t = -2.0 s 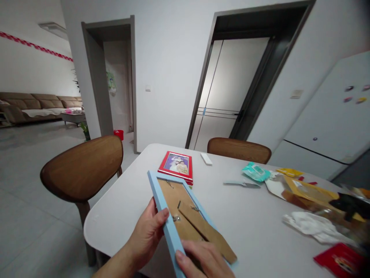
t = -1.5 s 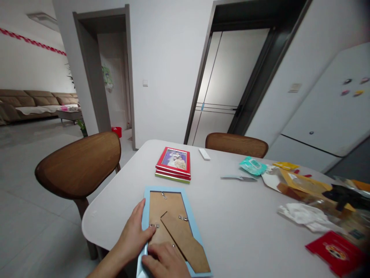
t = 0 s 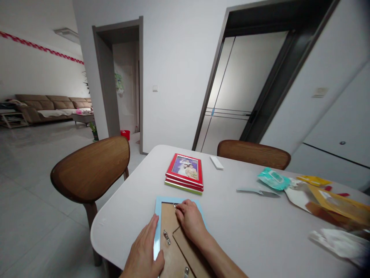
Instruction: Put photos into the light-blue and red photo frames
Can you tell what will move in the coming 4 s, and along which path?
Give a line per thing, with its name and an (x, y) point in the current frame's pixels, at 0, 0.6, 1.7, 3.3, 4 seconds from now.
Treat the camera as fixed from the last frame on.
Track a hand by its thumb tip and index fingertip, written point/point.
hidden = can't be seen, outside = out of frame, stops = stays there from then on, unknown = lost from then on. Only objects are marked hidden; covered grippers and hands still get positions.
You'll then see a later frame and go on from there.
light-blue photo frame: (180, 239) (180, 239) (196, 251) (213, 243) (193, 241)
brown backing board of the light-blue frame: (179, 241) (179, 241) (145, 240) (142, 238) (142, 238)
pink portrait photo with cream paper insert: hidden hidden (195, 248) (170, 240) (186, 231)
left hand: (153, 251)/(158, 219) (157, 248)/(159, 218) (129, 224)/(128, 224) (156, 252)/(152, 237) (170, 262)/(166, 236)
right hand: (178, 211)/(175, 212) outside (217, 237)/(214, 219) (199, 253)/(189, 250) unknown

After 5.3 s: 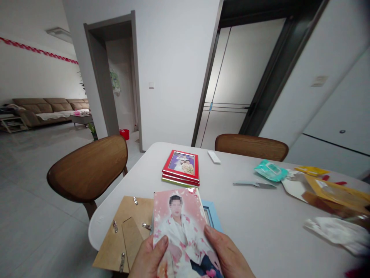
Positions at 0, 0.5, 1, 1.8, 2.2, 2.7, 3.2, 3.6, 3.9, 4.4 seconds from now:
light-blue photo frame: (210, 216) (210, 216) (210, 216) (210, 216) (210, 216) (210, 216) (210, 216) (194, 243) (195, 246) (189, 228)
brown backing board of the light-blue frame: (127, 234) (127, 234) (127, 234) (127, 234) (127, 234) (127, 234) (127, 234) (125, 236) (132, 234) (139, 225)
pink portrait photo with cream paper insert: (184, 236) (200, 236) (197, 237) (194, 236) (192, 239) (191, 237) (191, 241) stops
right hand: (205, 223)/(190, 229) (210, 223)/(202, 216) (207, 220)/(203, 207) (206, 220)/(208, 215) (206, 220)/(208, 215) (203, 239)/(199, 220) (199, 233)/(196, 215) (221, 234)/(220, 212) (221, 238)/(217, 210) (194, 236)/(188, 218)

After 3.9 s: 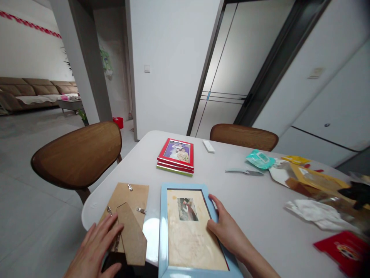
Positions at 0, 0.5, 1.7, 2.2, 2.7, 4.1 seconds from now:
light-blue photo frame: (190, 228) (186, 212) stops
brown backing board of the light-blue frame: (126, 219) (134, 209) (184, 211) stops
left hand: (116, 255)/(123, 225) (112, 234)/(126, 219) (174, 236)/(181, 233) (179, 264)/(175, 244) (177, 264)/(174, 244) (176, 261)/(173, 245)
right hand: (213, 220)/(210, 195) (189, 219)/(183, 203) (193, 231)/(190, 215) (187, 245)/(179, 237) (188, 244)/(180, 244) (168, 210)/(169, 218)

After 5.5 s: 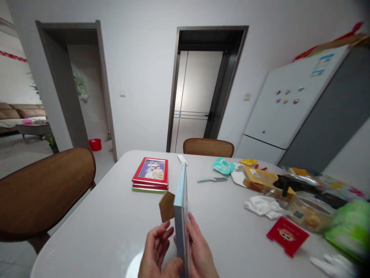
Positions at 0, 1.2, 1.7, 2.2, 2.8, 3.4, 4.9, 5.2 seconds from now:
light-blue photo frame: (182, 220) (218, 212) stops
red photo frame: (152, 170) (153, 169) (163, 181) (149, 238) (145, 246) stops
brown backing board of the red frame: hidden hidden hidden (157, 235) (152, 242) (150, 245) stops
purple wedding photo with cream paper insert: (152, 169) (152, 169) (165, 179) hidden hidden hidden hidden hidden
left hand: (175, 255)/(166, 229) (147, 178)/(144, 171) (157, 193)/(156, 184) (141, 235)/(144, 208) (127, 245)/(129, 220) (128, 244)/(129, 221) (128, 247)/(130, 223) (133, 246)/(130, 224)
right hand: (186, 219)/(185, 210) (175, 185)/(175, 182) (178, 182)/(179, 180) outside/(141, 253) outside (169, 228)/(164, 228) (152, 262)/(148, 250) (161, 253)/(154, 240)

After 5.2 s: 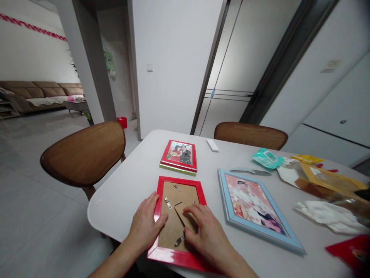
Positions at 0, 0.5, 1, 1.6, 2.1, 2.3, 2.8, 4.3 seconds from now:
red photo frame: (181, 220) (181, 220) (193, 221) (192, 218) (187, 217) stops
brown backing board of the red frame: (180, 217) (150, 199) (132, 208) (124, 205) stops
purple wedding photo with cream paper insert: hidden (189, 218) (192, 218) (177, 198) (157, 209) (158, 209) (198, 213) (187, 214)
left hand: (163, 213)/(159, 194) (136, 189)/(138, 193) (129, 201)/(124, 187) (175, 229)/(182, 206) (135, 215)/(130, 202) (143, 215)/(139, 202) (172, 229)/(176, 215) (158, 251)/(165, 226)
right hand: (191, 227)/(184, 214) (198, 207)/(196, 195) (212, 209)/(215, 191) (208, 206)/(212, 190) (210, 212)/(208, 199) (197, 212)/(195, 199) unknown

